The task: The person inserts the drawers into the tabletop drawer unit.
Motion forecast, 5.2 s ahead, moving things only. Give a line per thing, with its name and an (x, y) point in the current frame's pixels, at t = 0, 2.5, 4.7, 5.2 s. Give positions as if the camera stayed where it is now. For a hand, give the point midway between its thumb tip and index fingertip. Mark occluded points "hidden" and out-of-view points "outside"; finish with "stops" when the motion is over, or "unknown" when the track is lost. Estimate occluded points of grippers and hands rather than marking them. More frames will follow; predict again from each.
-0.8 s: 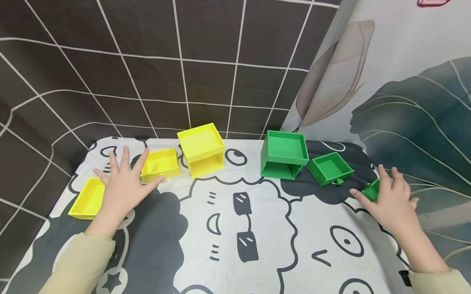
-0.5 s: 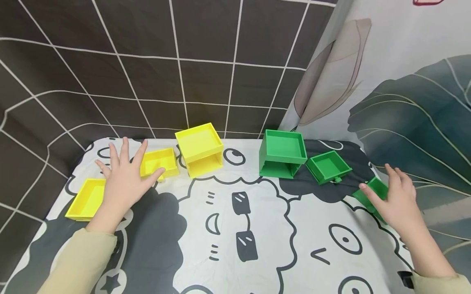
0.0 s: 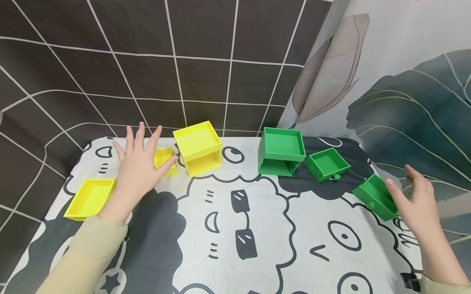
left hand: (169, 142) (277, 137) (273, 134) (271, 135)
right hand: (406, 174) (397, 217) unknown

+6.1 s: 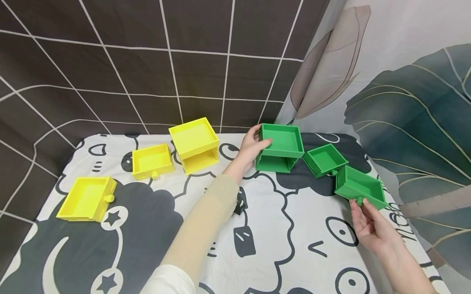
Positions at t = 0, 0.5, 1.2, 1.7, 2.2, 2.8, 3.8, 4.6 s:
green plastic drawer with knob: (360, 187) (346, 188) (321, 186) (304, 183) (294, 182) (285, 176) (281, 171) (282, 170)
right hand: (368, 201) (354, 202) (330, 201) (312, 199) (302, 197) (292, 189) (288, 186) (289, 183)

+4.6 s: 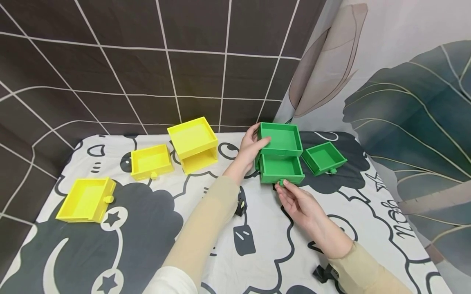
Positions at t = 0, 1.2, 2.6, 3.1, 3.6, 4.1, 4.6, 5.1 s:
green plastic drawer with knob: (281, 168) (279, 161) (280, 156) stops
right hand: (288, 182) (284, 165) (290, 165) (302, 171) (312, 174) (325, 176) (335, 177) (340, 176)

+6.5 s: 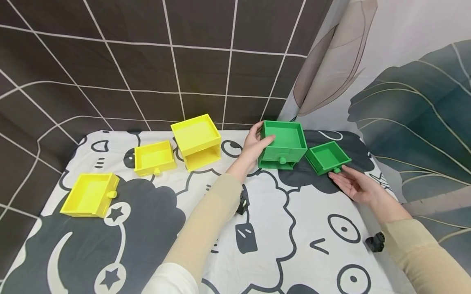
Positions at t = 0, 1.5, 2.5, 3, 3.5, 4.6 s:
green plastic drawer with knob: (328, 158) (331, 158) (329, 169) (320, 176) (307, 180) (284, 180)
right hand: (343, 168) (341, 170) (338, 184) (328, 191) (316, 196) (292, 195)

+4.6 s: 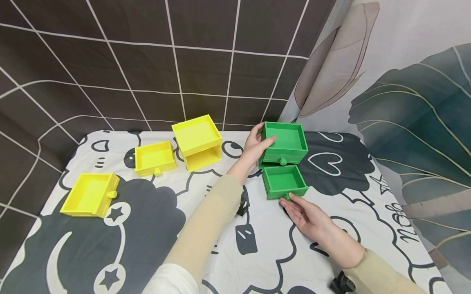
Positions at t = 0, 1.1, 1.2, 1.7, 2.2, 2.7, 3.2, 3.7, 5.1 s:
green plastic drawer with knob: (284, 181) (281, 177) (281, 177) (281, 174) (280, 171) (280, 169) stops
right hand: (292, 196) (287, 190) (287, 190) (286, 187) (286, 182) (285, 176) (285, 173) (283, 170) (283, 169)

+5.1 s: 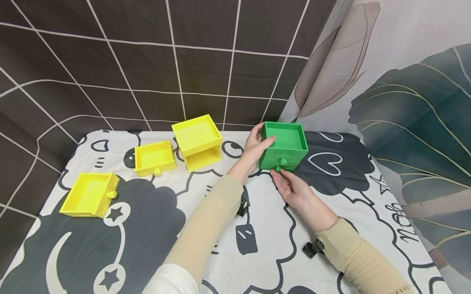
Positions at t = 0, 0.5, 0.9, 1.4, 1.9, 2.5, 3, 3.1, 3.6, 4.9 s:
left hand: (273, 129) (273, 129) (274, 129) (273, 129) (267, 134) (254, 149) (234, 158) (229, 160) (207, 172) (159, 176)
right hand: (283, 169) (282, 173) (282, 175) (281, 176) (282, 171) (278, 164) (270, 158) (268, 156) (252, 145) (223, 127)

